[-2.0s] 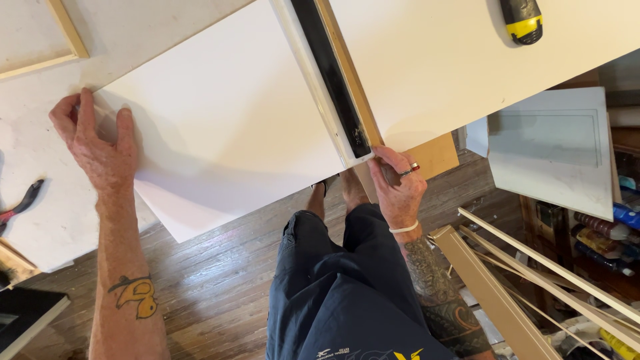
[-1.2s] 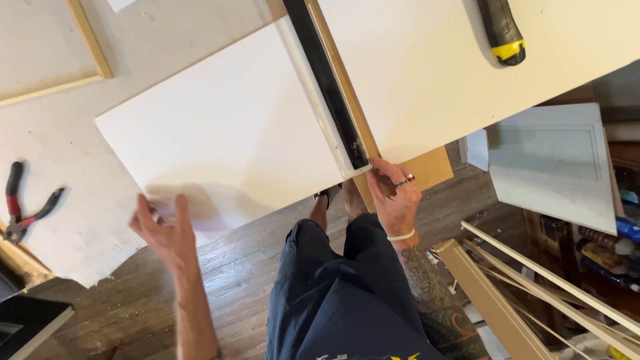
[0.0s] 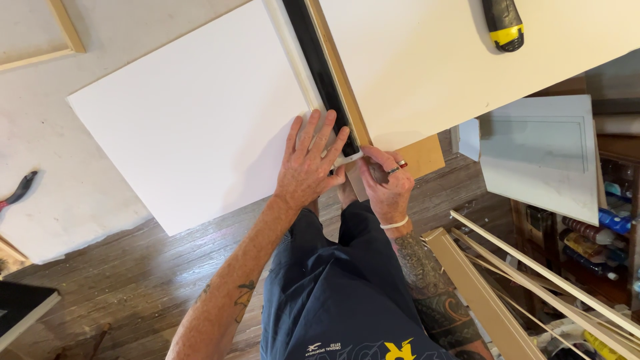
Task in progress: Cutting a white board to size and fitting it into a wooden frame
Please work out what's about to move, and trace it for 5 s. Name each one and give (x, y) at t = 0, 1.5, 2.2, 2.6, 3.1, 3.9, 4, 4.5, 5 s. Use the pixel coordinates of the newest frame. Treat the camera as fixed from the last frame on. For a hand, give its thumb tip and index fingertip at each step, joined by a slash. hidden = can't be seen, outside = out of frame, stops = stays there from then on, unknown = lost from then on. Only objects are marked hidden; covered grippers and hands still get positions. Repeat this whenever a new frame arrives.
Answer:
long black straightedge: (320, 70) (319, 61) (306, 27) (319, 56) stops
yellow and black utility knife: (502, 15) (502, 15) (502, 15) outside (385, 4) (302, 1) (306, 3) (318, 38) (351, 117)
left hand: (341, 162)/(350, 128) (338, 165)/(348, 128) (345, 121)/(308, 23) (334, 124)/(305, 28) (337, 121)/(305, 23) (326, 100)/(306, 19) (317, 84)/(306, 19) (323, 93)/(305, 20) (342, 121)/(305, 19)
right hand: (357, 156)/(363, 149) (354, 146)/(352, 124) (360, 146)/(353, 117) (439, 36)/outside (387, 45)/(387, 23) (325, 46)/(325, 6) (328, 49)/(327, 10) (337, 76)/(336, 38) (360, 139)/(360, 104)

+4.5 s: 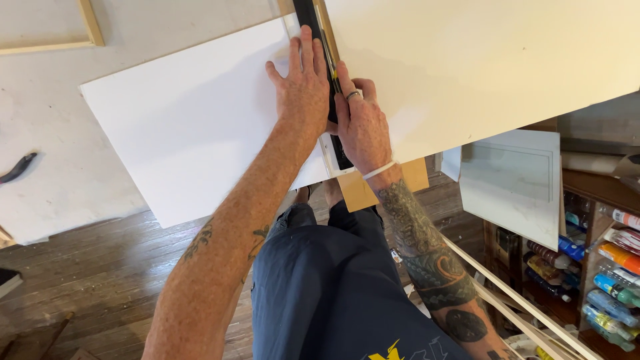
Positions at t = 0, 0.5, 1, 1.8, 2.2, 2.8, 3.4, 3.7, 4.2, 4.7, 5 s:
yellow and black utility knife: (335, 78) (353, 142) (385, 211) (327, 40) (327, 47) (331, 64) (354, 149) (367, 118) (324, 45) (329, 57) (330, 68)
left hand: (323, 108)/(314, 41) (338, 136)/(315, 40) (338, 137)/(314, 43) (338, 134)/(315, 43) (337, 134)/(316, 43) (325, 115)/(315, 43) (338, 136)/(314, 40) (337, 136)/(314, 40) (335, 135)/(318, 44) (328, 123)/(319, 39) (333, 135)/(317, 43)
right hand: (340, 97)/(342, 63) (354, 156)/(357, 124) (383, 225)/(386, 194) (332, 66)/(331, 23) (330, 69)/(330, 31) (330, 101)/(337, 48) (357, 167)/(360, 133) (369, 140)/(373, 102) (329, 63)/(328, 22) (330, 79)/(333, 38) (336, 90)/(336, 52)

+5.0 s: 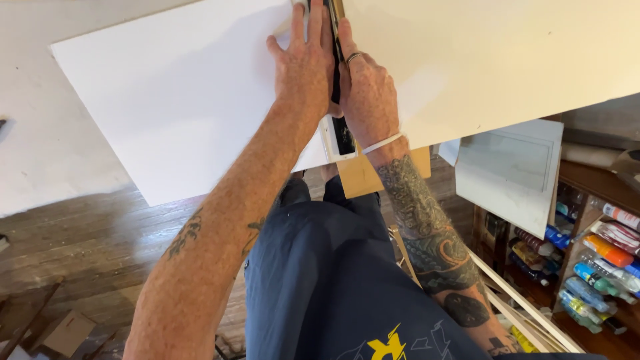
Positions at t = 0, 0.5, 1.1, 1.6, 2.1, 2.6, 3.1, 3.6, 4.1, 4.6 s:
yellow and black utility knife: (338, 42) (349, 102) (371, 205) (348, 26) (334, 27) (346, 97) (388, 162) (336, 21) (338, 48) (361, 166)
right hand: (343, 67)/(345, 23) (354, 122)/(358, 83) (373, 225)/(376, 195) (351, 49)/(359, 7) (339, 51)/(341, 6) (351, 111)/(356, 74) (388, 180)/(395, 143) (343, 40)/outside (342, 73)/(343, 29) (363, 181)/(367, 147)

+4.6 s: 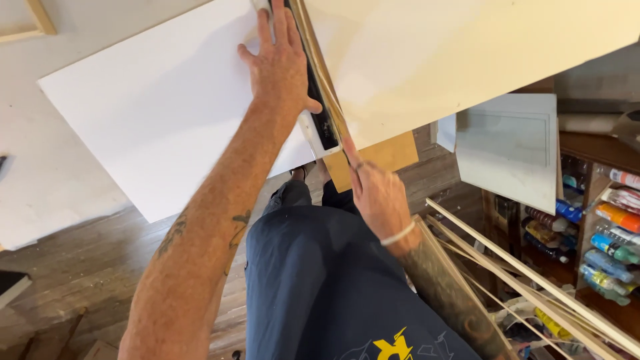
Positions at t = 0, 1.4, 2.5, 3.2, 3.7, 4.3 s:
white board: (185, 105) (186, 125) outside (104, 150) (64, 82) outside
long black straightedge: (307, 60) outside outside stops
yellow and black utility knife: (347, 155) (404, 55) stops
left hand: (322, 111)/(286, 10) (198, 212)/(192, 211) (108, 252)/(121, 260) (27, 264)/(17, 221) outside outside
right hand: (349, 168)/(348, 134) (326, 118)/(325, 87) (288, 226)/(279, 209) (275, 121)/(262, 133) (189, 143)/(174, 98) outside

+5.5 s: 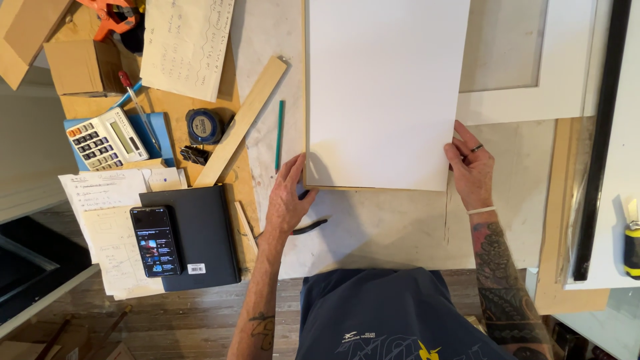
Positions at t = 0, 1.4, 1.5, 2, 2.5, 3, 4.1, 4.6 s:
white board: (385, 80) (381, 81) (382, 81) (391, 94) (408, 106) (435, 127) (445, 136) (437, 135)
light wooden frame: (380, 80) (380, 82) (380, 82) (390, 95) (406, 107) (430, 127) (429, 134) (423, 133)
left hand: (316, 192)/(304, 154) (309, 138)/(296, 118) (311, 125)/(300, 105) (311, 125)/(304, 104) (337, 120)/(330, 132) (344, 143)/(336, 154) (370, 21)/(367, 18) (352, 42)/(355, 27)
right hand: (450, 146)/(458, 126) (451, 116)/(462, 99) (448, 109)/(457, 91) (467, 108)/(477, 94) (482, 143)/(484, 126) (586, 55)/(574, 43) (595, 55)/(608, 15) (561, 79)/(611, 17)

